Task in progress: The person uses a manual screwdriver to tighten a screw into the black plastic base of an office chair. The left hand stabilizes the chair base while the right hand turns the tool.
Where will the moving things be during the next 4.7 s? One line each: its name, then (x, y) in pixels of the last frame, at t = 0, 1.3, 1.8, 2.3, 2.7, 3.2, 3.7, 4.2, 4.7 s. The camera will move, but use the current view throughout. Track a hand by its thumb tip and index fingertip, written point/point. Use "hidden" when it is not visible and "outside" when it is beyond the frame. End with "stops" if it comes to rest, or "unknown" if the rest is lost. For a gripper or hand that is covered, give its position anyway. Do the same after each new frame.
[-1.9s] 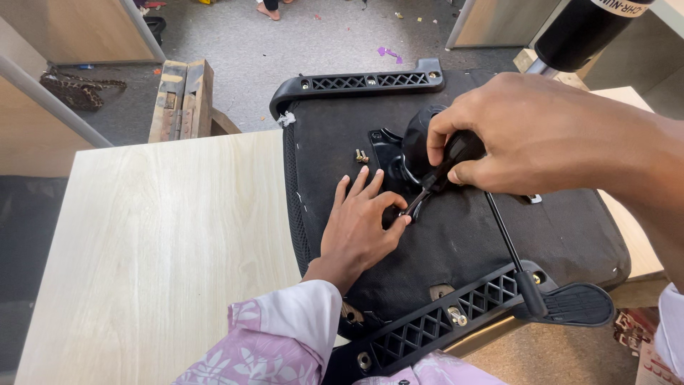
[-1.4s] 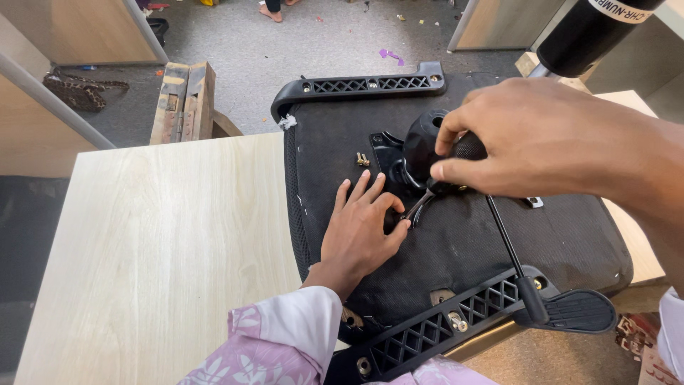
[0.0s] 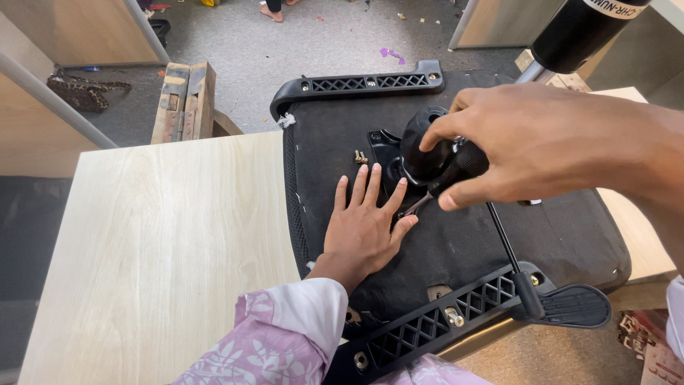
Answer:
black-handled screwdriver: (453, 175) (448, 176) (439, 174) (441, 175) (443, 171) (435, 168) (434, 160) (442, 169) (437, 170)
right hand: (438, 200)/(428, 140) (451, 191)/(440, 168) (440, 150)/(455, 142) (445, 151)/(456, 138) (460, 178)/(454, 158) (441, 157)/(450, 143) (435, 172)/(436, 150) (434, 187)/(412, 157) (432, 148)/(450, 130)

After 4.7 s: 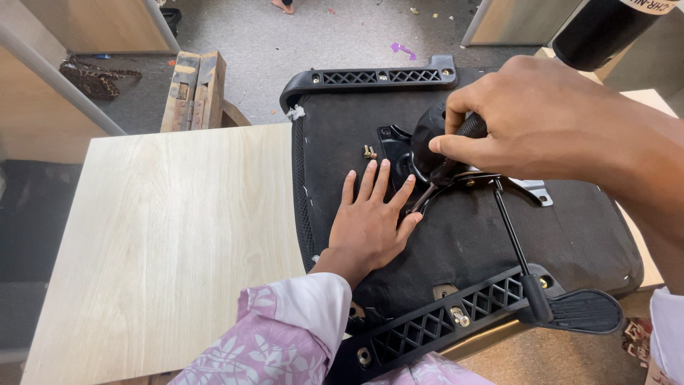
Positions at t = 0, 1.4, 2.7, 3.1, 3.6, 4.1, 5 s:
black-handled screwdriver: (450, 167) (451, 162) (449, 167) (455, 152) (450, 168) (452, 175) (445, 170)
right hand: (446, 144)/(465, 126) (478, 166)/(469, 146) (455, 145)/(462, 137) (465, 153)/(465, 141) (453, 155)/(466, 137) (459, 160)/(472, 140) (445, 148)/(452, 144)

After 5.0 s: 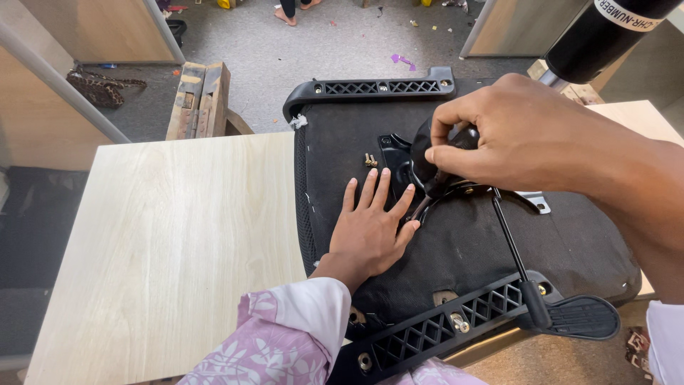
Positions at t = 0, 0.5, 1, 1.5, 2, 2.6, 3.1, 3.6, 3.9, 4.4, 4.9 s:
right hand: (443, 156)/(450, 153) (441, 157)/(450, 151) (442, 163)/(450, 152) (431, 145)/(443, 143) (461, 165)/(450, 153) (451, 161)/(447, 158) (457, 164)/(456, 155) (463, 163)/(461, 147) (455, 154)/(463, 145) (459, 175)/(450, 149) (440, 184)/(444, 150)

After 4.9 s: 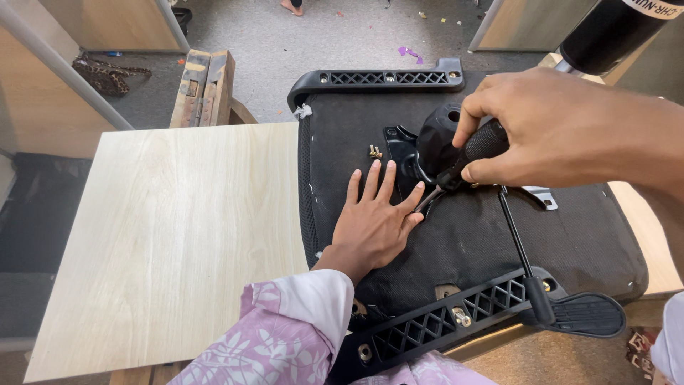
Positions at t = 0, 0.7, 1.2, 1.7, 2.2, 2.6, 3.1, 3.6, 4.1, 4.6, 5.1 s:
left hand: (421, 214)/(421, 183) (421, 213)/(423, 185) (421, 210)/(412, 173) (421, 217)/(406, 177) stops
right hand: (450, 175)/(455, 140) (472, 154)/(468, 143) (472, 138)/(485, 127) (481, 139)/(492, 132) (482, 156)/(498, 145) (467, 161)/(477, 153) (479, 170)/(480, 158) (473, 166)/(462, 147) (479, 165)/(470, 153) (475, 146)/(490, 135) (476, 145)/(479, 138)

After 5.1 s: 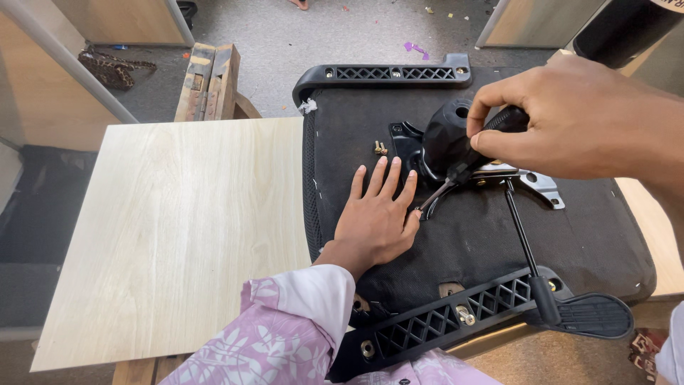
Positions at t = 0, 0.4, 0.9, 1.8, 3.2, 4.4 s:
right hand: (482, 141)/(485, 134) (454, 164)/(442, 119) (458, 164)/(461, 124) (487, 150)/(502, 142) (469, 168)/(475, 140) (487, 171)/(492, 149)

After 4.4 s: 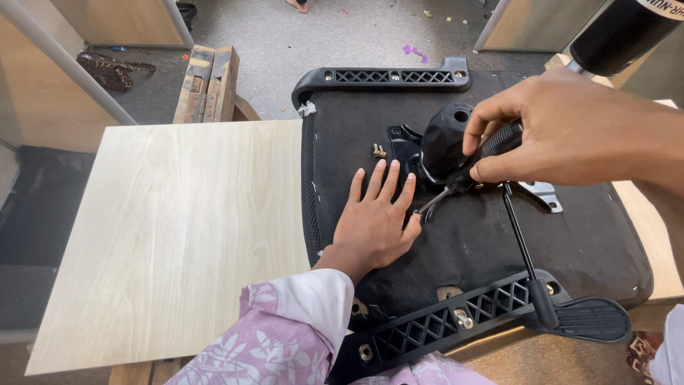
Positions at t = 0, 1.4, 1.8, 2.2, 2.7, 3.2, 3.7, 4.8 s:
right hand: (487, 176)/(491, 154) (484, 183)/(484, 165) (468, 187)/(460, 148) (486, 154)/(497, 142) (484, 156)/(491, 138) (472, 188)/(454, 141) (472, 183)/(480, 148) (469, 179)/(485, 158)

